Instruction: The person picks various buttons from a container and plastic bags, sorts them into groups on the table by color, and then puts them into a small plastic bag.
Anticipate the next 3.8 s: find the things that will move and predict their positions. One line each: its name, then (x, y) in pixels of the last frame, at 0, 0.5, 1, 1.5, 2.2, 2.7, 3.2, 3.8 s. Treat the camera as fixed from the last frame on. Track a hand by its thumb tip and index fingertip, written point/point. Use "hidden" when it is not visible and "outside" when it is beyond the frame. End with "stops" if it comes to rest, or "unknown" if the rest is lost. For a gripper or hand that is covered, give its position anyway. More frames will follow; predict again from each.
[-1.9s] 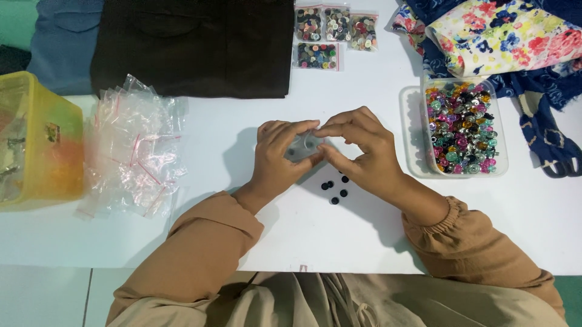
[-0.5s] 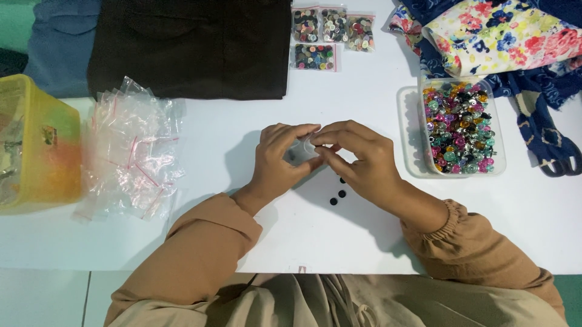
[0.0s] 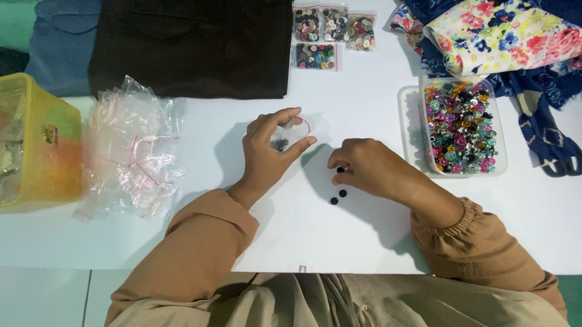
small clear zip bag: (291, 134) (293, 136) (302, 142) (304, 144) (297, 139) (298, 140) stops
black button: (344, 178) (344, 176) (329, 134) hidden hidden hidden hidden hidden
black button: (340, 170) (344, 173) (327, 132) hidden hidden hidden hidden hidden
black button: (343, 193) (343, 193) (343, 193) (343, 193) (339, 196) (337, 198) (331, 202) (323, 141)
black button: (334, 201) (334, 201) (334, 201) (334, 201) (334, 201) (334, 201) (325, 205) (320, 140)
left hand: (313, 139)/(298, 111) (316, 142)/(301, 114) (317, 149)/(312, 122) (319, 152)/(316, 123) (316, 144)/(307, 118) (318, 146)/(311, 121) (318, 146)/(311, 122) (313, 148)/(313, 121)
right hand: (340, 175)/(333, 165) (347, 177)/(342, 176) (328, 139)/(328, 127) (327, 138)/(327, 130) (342, 194)/(337, 193) (336, 201)/(328, 199) (332, 207)/(324, 204) (321, 148)/(322, 134)

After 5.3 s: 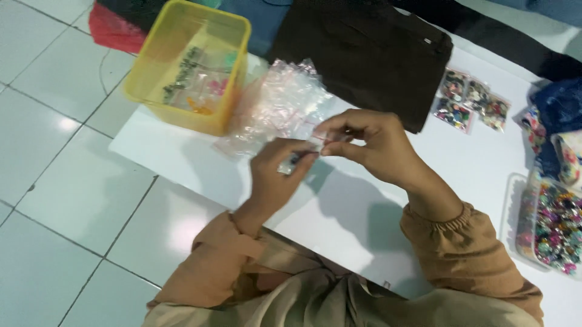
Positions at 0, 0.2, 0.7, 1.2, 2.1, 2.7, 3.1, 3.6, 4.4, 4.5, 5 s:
small clear zip bag: (305, 153) (235, 129) (170, 75) (188, 64) (274, 95) hidden hidden hidden hidden hidden hidden
pink button: hidden hidden hidden hidden hidden hidden hidden (561, 225) (452, 199) (439, 201) (435, 200)
left hand: (316, 154)/(312, 147) (242, 121)/(243, 122) (145, 61)/(168, 64) (164, 82)/(172, 93) (445, 188)/(450, 188) (549, 227)/(555, 225) (542, 224)/(552, 218) (556, 227)/(579, 220) (454, 202)/(463, 198) (440, 203)/(450, 200) (449, 208)/(465, 198)
right hand: (320, 150)/(318, 131) (264, 122)/(262, 120) (201, 66)/(193, 67) (227, 71)/(215, 79) (485, 215)/(482, 210) (576, 246)/(578, 236) (559, 243)/(563, 233) (569, 235)/(576, 229) (480, 212)/(484, 205) (467, 209)/(469, 203) (515, 210)/(520, 200)

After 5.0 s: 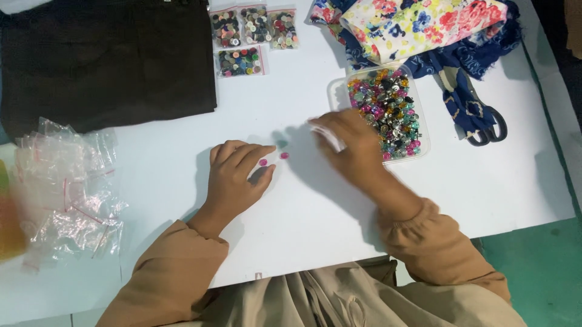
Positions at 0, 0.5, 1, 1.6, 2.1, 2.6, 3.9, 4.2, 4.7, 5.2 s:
pink button: hidden hidden hidden hidden (338, 126) (259, 179) hidden hidden hidden hidden
left hand: (271, 165)/(273, 150) (354, 124)/(358, 113) (364, 115)/(368, 107) (363, 111)/(365, 109) (340, 128)/(339, 127) (257, 178)/(255, 177) (349, 102)/(351, 97) (350, 102)/(347, 97) (352, 96)/(351, 90) (352, 97)/(354, 90)
right hand: (319, 131)/(309, 124) (381, 114)/(380, 105) (380, 115)/(377, 104) (378, 115)/(377, 106) (375, 109)/(371, 103) (290, 172)/(286, 171) (381, 120)/(377, 113) (378, 121)/(377, 112) stops

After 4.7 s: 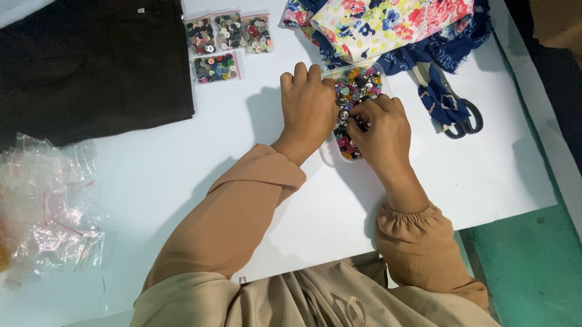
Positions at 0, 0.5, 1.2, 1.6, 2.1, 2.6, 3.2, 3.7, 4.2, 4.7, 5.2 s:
pink button: hidden hidden hidden (264, 145) (241, 162) (243, 162) hidden hidden hidden hidden hidden
left hand: (326, 98)/(325, 92) (326, 99)/(326, 92) (327, 105)/(327, 95) (261, 148)/(258, 144) (239, 162)/(234, 160) (241, 162)/(241, 161) (268, 129)/(272, 124) (325, 98)/(326, 86) (335, 98)/(329, 86) (334, 92)/(331, 84) (325, 89)/(328, 91)
right hand: (354, 120)/(354, 113) (351, 121)/(354, 115) (353, 119)/(358, 114) (328, 127)/(327, 127) (273, 156)/(273, 153) (258, 157)/(257, 151) (356, 96)/(352, 91) (357, 102)/(347, 92) (364, 97)/(357, 87) (368, 98)/(362, 86) (358, 99)/(358, 89)

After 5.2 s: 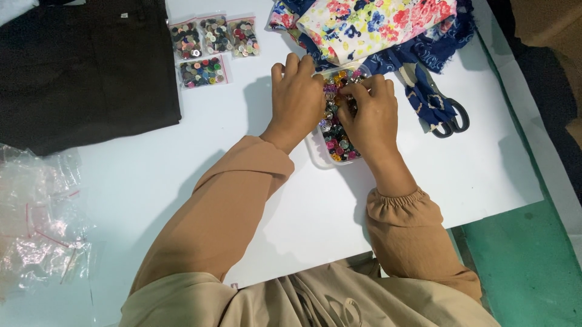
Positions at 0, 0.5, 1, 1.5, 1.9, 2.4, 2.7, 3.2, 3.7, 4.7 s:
pink button: hidden hidden hidden (286, 109) (209, 148) (221, 160) (220, 162) (216, 164) stops
left hand: (312, 90)/(315, 92) (318, 94)/(319, 87) (327, 92)/(322, 89) (285, 116)/(283, 109) (215, 153)/(208, 149) (225, 163)/(224, 157) (223, 165)/(228, 156) (218, 166)/(222, 153) (102, 235)/(93, 224) (54, 283)/(49, 281)
right hand: (345, 99)/(344, 90) (343, 101)/(346, 92) (344, 104)/(347, 96) (348, 98)/(351, 95) (342, 98)/(343, 97) (244, 157)/(240, 154) (244, 152)/(237, 150) (247, 140)/(236, 144) (142, 230)/(136, 235) (54, 270)/(57, 271)

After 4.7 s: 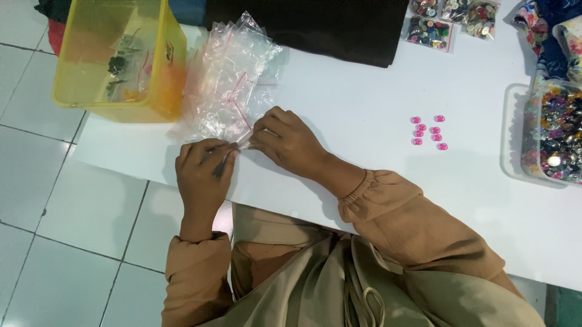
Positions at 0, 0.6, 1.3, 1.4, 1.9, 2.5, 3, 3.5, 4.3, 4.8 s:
small clear zip bag: (240, 146) (295, 146) (415, 94) (411, 96) (411, 100) (425, 109) (429, 115) (417, 105) (417, 104) (420, 111)
pink button: (439, 118) (439, 118) (439, 118) (439, 118) (439, 118) (439, 118) hidden hidden (427, 123) (449, 98)
left hand: (234, 150)/(232, 147) (277, 144)/(263, 163) (421, 81)/(411, 56) (412, 96)/(407, 70) (416, 98)/(408, 97) (423, 112)/(424, 113) (427, 127)/(451, 98) (431, 116)/(435, 85) (431, 118)/(434, 82) (431, 124)/(440, 86)
right hand: (250, 139)/(253, 141) (313, 136)/(311, 130) (423, 120)/(423, 122) (430, 117)/(429, 121) (430, 126)/(436, 108) (431, 112)/(430, 108) (426, 117)/(431, 109) (444, 113)/(443, 107) (419, 129)/(420, 117) (444, 103)/(450, 89)

